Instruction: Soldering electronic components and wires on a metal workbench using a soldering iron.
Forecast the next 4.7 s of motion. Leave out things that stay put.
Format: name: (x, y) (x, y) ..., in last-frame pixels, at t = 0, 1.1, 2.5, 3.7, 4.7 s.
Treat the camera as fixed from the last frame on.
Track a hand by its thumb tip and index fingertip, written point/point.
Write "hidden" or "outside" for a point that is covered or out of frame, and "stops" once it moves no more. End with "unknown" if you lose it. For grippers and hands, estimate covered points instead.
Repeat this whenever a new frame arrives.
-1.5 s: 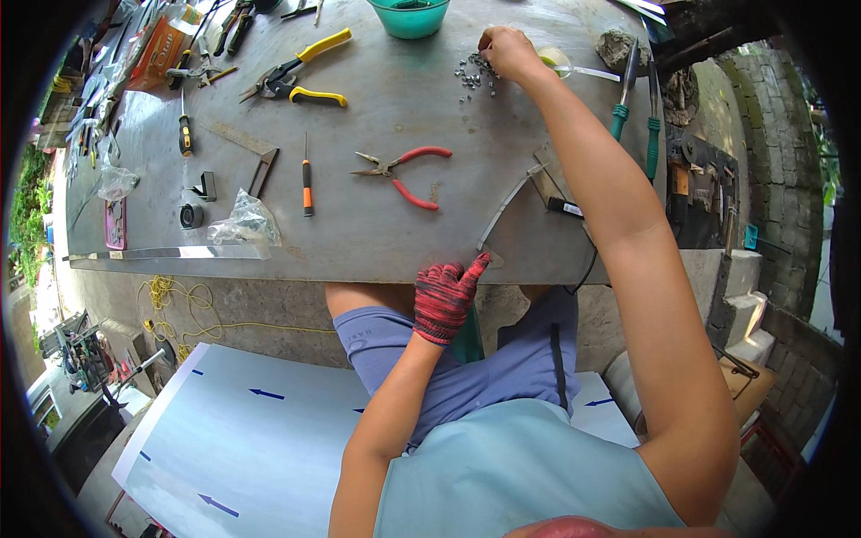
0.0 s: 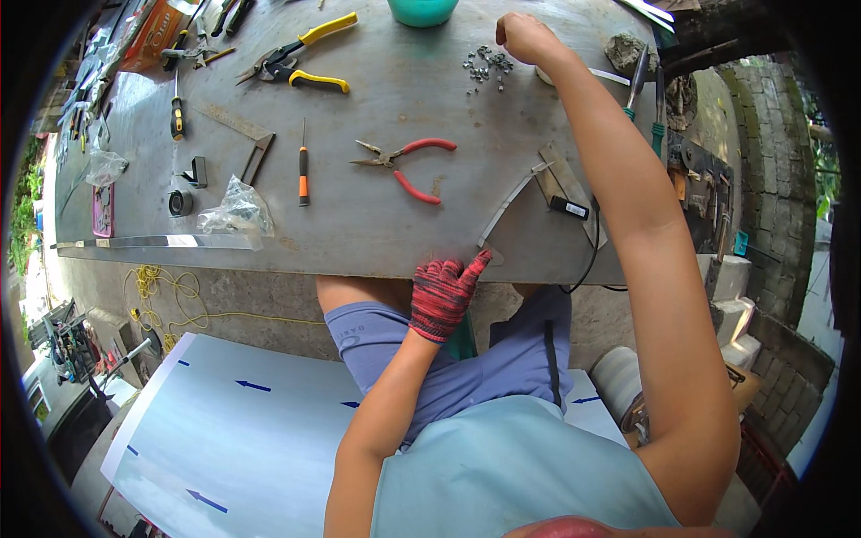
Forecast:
right hand: (508, 38)/(500, 38) (503, 55)/(505, 48) (502, 249)/(508, 241) (614, 88)/(613, 89) (608, 56)/(602, 58)

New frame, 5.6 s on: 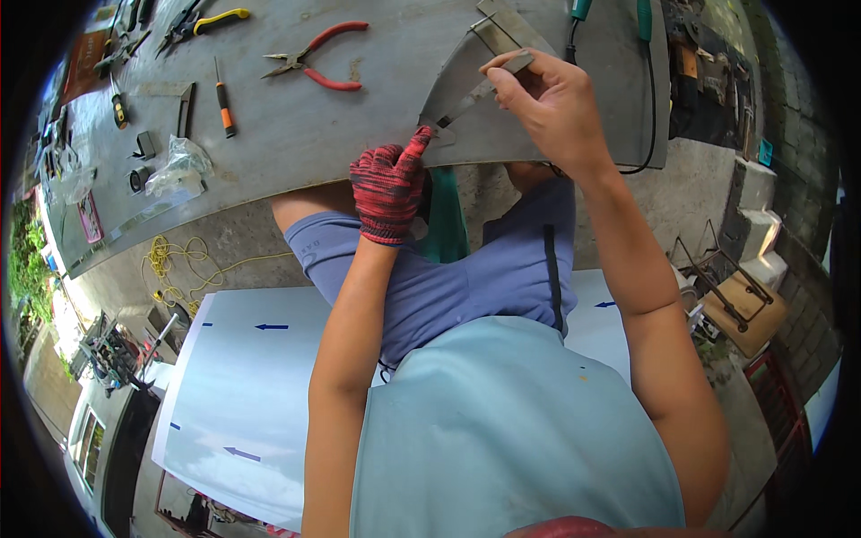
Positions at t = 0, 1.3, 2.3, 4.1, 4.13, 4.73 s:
green-handled soldering iron: (644, 16) (644, 16) (644, 16) (686, 16) (675, 25) (549, 128)
flat metal flux applicator: (482, 90) (462, 88) (473, 77) hidden hidden hidden
left hand: (413, 165)/(429, 133) (397, 157)/(420, 133) (408, 163)/(422, 133) stops
right hand: (496, 71)/(493, 69) (467, 75)/(470, 71) (484, 64)/(482, 62) (698, 44)/(697, 34) (698, 58)/(693, 44) (599, 149)/(592, 126)

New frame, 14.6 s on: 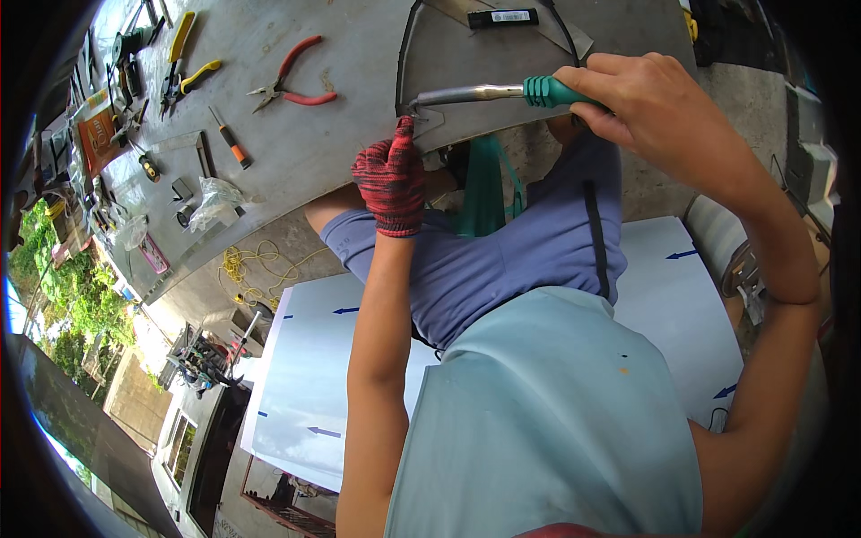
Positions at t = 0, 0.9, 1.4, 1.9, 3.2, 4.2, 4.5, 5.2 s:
green-handled soldering iron: (521, 90) (523, 94) (524, 91) (517, 91) (556, 57) outside outside outside
left hand: (403, 147)/(407, 119) (402, 148)/(408, 120) (401, 147)/(407, 118) (404, 148)/(409, 120) (399, 149)/(404, 119) (411, 143)/(414, 111) (415, 149)/(418, 117) (431, 144)/(427, 107)
right hand: (583, 108)/(583, 87) (581, 111)/(585, 94) (586, 107)/(586, 89) (578, 105)/(580, 90) (618, 88)/(608, 62) outside unknown

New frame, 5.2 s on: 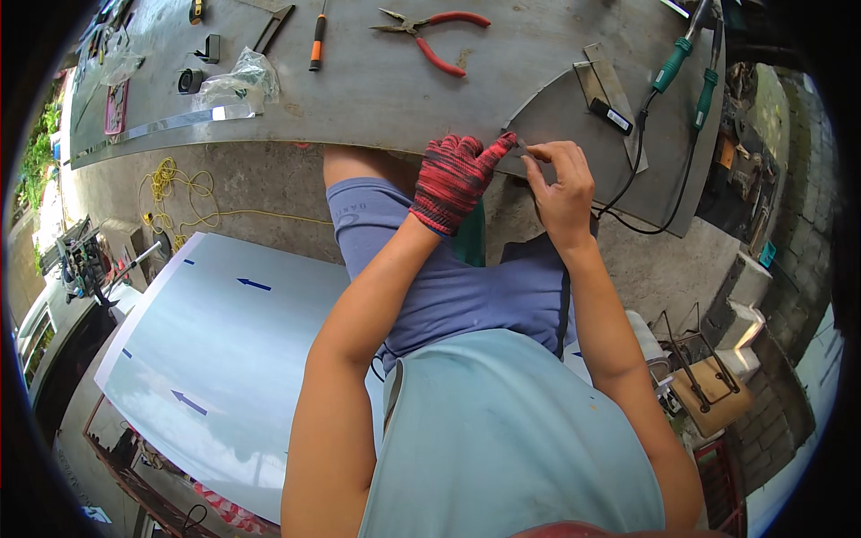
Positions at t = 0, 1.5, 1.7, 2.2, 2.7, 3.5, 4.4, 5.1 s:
curved metal strip: (538, 93) (524, 105) (524, 108) (529, 111) (528, 111) (514, 106) (521, 112) (524, 110)
left hand: (485, 166)/(512, 137) (509, 112)/(519, 109) (512, 108)/(523, 109) (509, 127)/(507, 113) (507, 130)/(505, 118) (470, 103)/(482, 79) (507, 102)/(511, 105) (504, 106)/(509, 106)
right hand: (531, 160)/(536, 151) (537, 141)/(538, 134) stops

